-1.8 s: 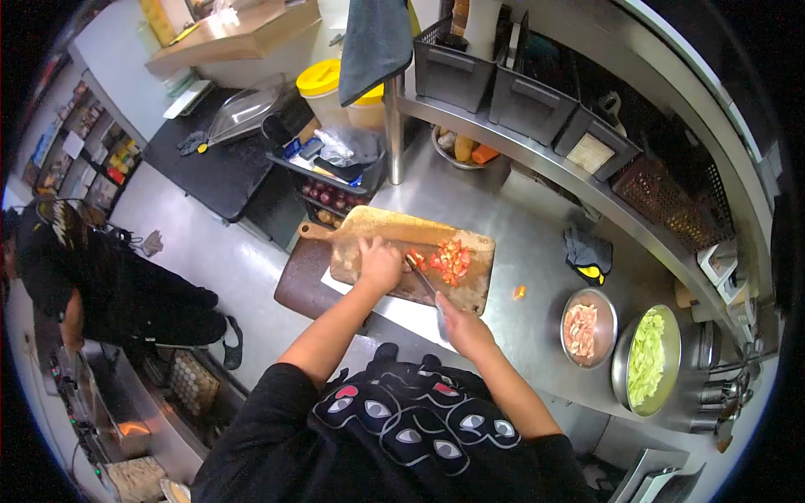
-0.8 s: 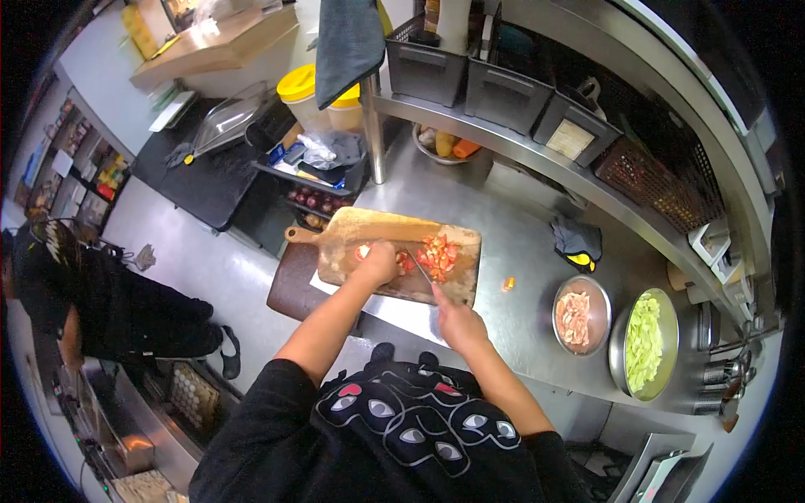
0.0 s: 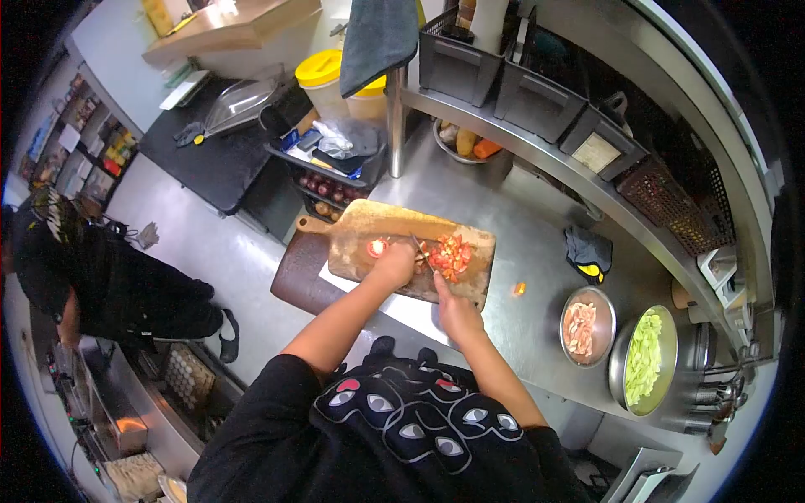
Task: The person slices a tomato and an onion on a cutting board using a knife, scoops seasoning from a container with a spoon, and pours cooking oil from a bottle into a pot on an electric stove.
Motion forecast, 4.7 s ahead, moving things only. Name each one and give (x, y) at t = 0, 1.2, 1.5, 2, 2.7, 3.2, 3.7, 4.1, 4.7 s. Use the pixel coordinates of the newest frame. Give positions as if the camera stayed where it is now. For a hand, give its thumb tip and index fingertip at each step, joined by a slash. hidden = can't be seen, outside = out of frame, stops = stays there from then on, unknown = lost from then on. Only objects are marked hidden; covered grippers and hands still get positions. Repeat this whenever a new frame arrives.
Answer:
kitchen knife: (430, 264) (441, 292) (430, 285) (448, 274) (412, 275) (412, 270) (404, 271) (408, 278) (405, 278)
left hand: (416, 266)/(410, 259) (408, 270)/(401, 267) (406, 269)/(401, 267) (425, 262)/(421, 256) (389, 255)/(387, 256) (386, 258)/(383, 259) stops
right hand: (443, 301)/(439, 275) (462, 329)/(456, 302) (450, 325)/(442, 296) (464, 312)/(461, 285) (438, 315)/(425, 286) (429, 300)/(422, 276) (422, 300)/(415, 276) (432, 312)/(423, 286) (430, 308)/(419, 282)

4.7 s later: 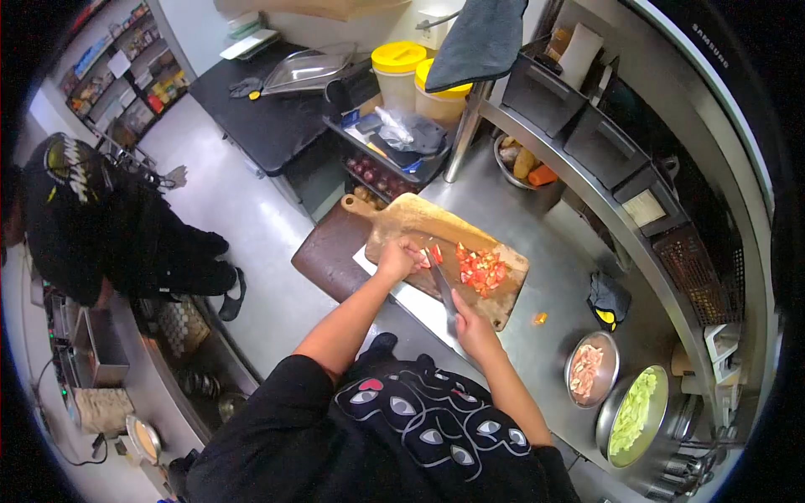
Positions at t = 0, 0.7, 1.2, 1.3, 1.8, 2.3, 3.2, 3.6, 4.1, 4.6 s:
kitchen knife: (441, 282) (442, 283) (459, 283) (463, 279) (467, 272) (452, 265) (447, 269) (459, 302) (450, 285) (447, 281)
tomato chunk: (424, 259) (421, 258) (428, 257) (431, 255) (444, 257) (441, 259) (439, 264) (433, 261) stops
left hand: (423, 257)/(419, 253) (422, 254)/(417, 253) (421, 263)/(421, 248) (418, 264)/(430, 240) (441, 280)/(441, 249) (440, 271)/(442, 247) (438, 271)/(431, 256) (435, 271)/(424, 262) stops
right hand: (458, 316)/(455, 289) (456, 319)/(453, 290) (474, 321)/(473, 294) (479, 320)/(480, 293) (474, 318)/(477, 288) (457, 303)/(460, 275) (455, 305)/(454, 278) (474, 343)/(473, 314) (463, 325)/(461, 297) (464, 321)/(460, 297)

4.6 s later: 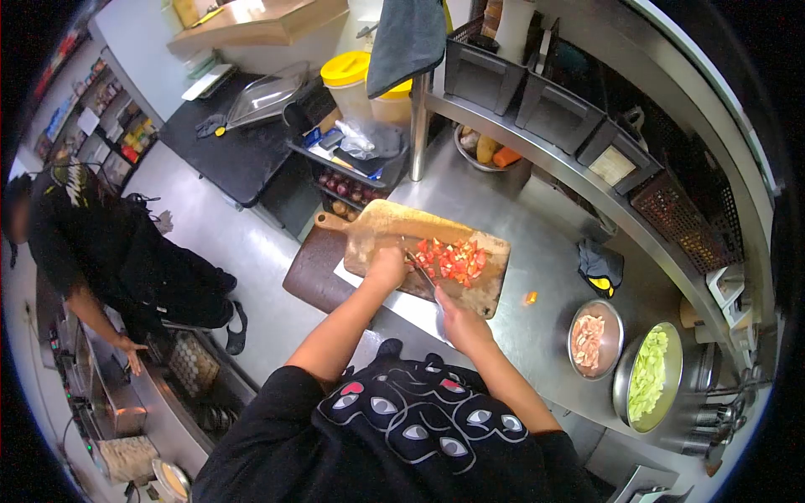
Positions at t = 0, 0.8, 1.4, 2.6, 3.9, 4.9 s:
kitchen knife: (425, 278) (508, 287) (493, 287) (475, 249) (451, 256) (479, 297)
small red onion: hidden hidden hidden hidden (310, 191) (493, 290)
left hand: (410, 269)/(402, 261) (416, 249)/(417, 231) (477, 301)/(503, 292) (322, 195)/(327, 191) (303, 186)/(311, 183) (479, 304)/(495, 282)
right hand: (449, 315)/(441, 291) (514, 329)/(518, 302) (514, 327)/(502, 308) (472, 288)/(488, 252) (451, 287)/(461, 251) (465, 343)/(509, 308)

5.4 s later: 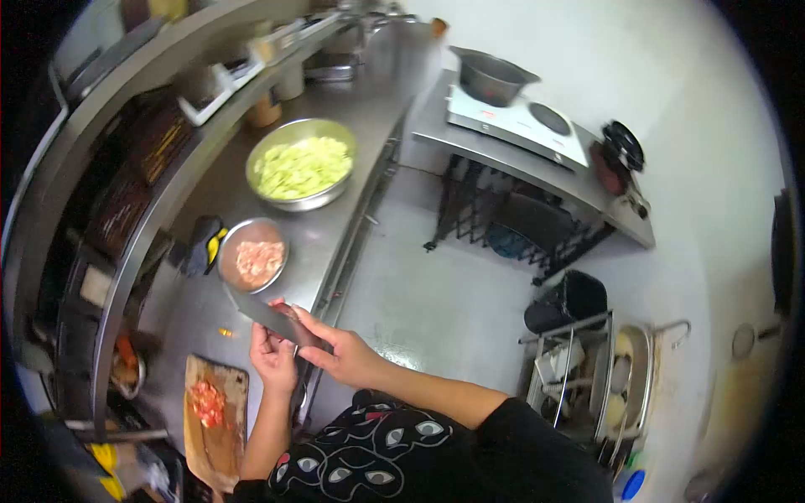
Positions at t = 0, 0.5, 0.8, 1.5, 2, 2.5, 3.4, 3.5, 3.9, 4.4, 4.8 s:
kitchen knife: (277, 321) (428, 287) (546, 266) (599, 236) (637, 268) (633, 286) (654, 257) (655, 257) (657, 252) (660, 265) (642, 278)
small red onion: (282, 314) (425, 294) (532, 273) (597, 242) (630, 257) (637, 257) (653, 260) (654, 260) (653, 257) (652, 255) (642, 257)
left hand: (293, 337)/(275, 305) (431, 308)/(434, 284) (538, 283)/(536, 259) (600, 238)/(600, 239) (632, 250)/(632, 259) (639, 248)/(639, 256) (652, 258)/(653, 261) (653, 258)/(654, 261) (654, 255)/(656, 254) (653, 250)/(654, 257) (644, 253)/(645, 257)
right hand: (304, 352)/(303, 303) (437, 328)/(451, 292) (548, 297)/(553, 274) (598, 257)/(601, 250) (639, 270)/(632, 268) (637, 285)/(627, 288) (651, 264)/(658, 267) (652, 264)/(658, 267) (653, 261)/(660, 260) (660, 268)/(654, 268) (644, 279)/(639, 280)

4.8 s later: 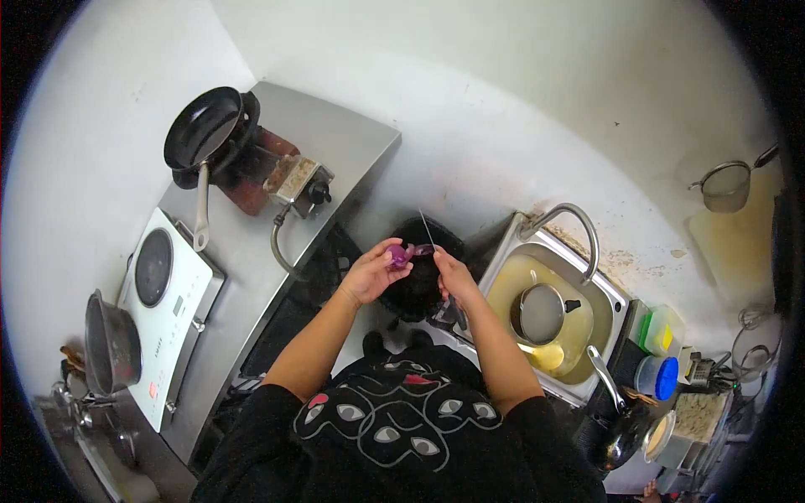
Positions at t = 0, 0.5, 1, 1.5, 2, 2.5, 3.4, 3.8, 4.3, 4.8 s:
kitchen knife: (434, 246) (428, 251) (431, 248) (424, 242) (411, 240) (406, 237) (423, 246) (422, 244) (394, 241) (407, 234)
small red onion: (396, 257) (376, 262) (377, 262) (408, 244) (410, 240) (403, 241) (394, 257) (381, 258) (392, 252) (404, 248)
left hand: (388, 252)/(399, 240) (365, 261)/(375, 249) (376, 265)/(378, 247) (422, 255)/(411, 229) (412, 245)/(412, 225) (411, 250)/(411, 226) (391, 259)/(397, 242) (378, 260)/(382, 244) (386, 252)/(389, 235) (407, 247)/(403, 231)
right hand: (436, 254)/(433, 247) (427, 254)/(428, 267) (431, 254)/(435, 250) (435, 259)/(426, 246) (424, 270)/(429, 240) (417, 271)/(424, 238) (429, 256)/(437, 242) (426, 254)/(426, 243) (410, 268)/(414, 241) (415, 266)/(423, 235)

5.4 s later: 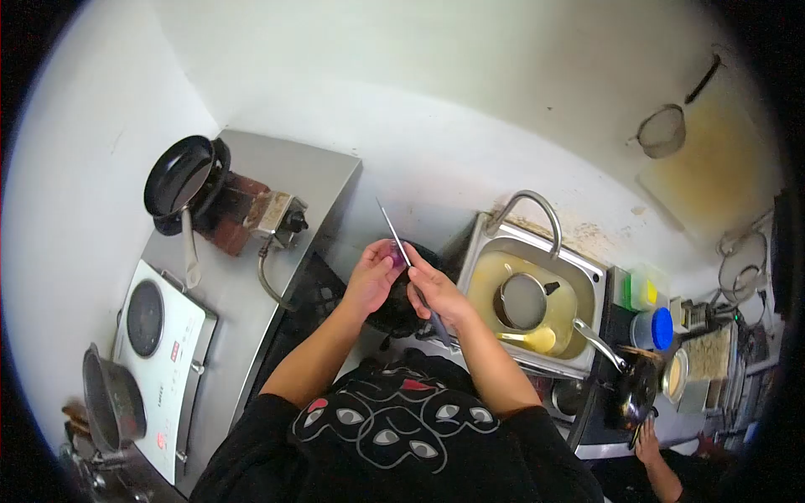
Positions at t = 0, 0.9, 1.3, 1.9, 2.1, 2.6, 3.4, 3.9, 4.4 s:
kitchen knife: (404, 251) (418, 244) (411, 242) (405, 253) (402, 260) (380, 263) (383, 259) (401, 253) (393, 258)
small red onion: (396, 255) (390, 261) (374, 264) (364, 268) (363, 269) (383, 271) stops
left hand: (390, 259)/(388, 242) (375, 259)/(390, 244) (361, 256)/(379, 248) (350, 261)/(368, 256) (351, 263)/(366, 258) (375, 263)/(388, 256) stops
right hand: (410, 269)/(404, 247) (424, 258)/(418, 247) (413, 251)/(408, 242) (407, 256)/(404, 255) (400, 263)/(403, 253) (393, 289)/(397, 258) (393, 286)/(393, 256) (413, 268)/(400, 255) (403, 277)/(398, 254)

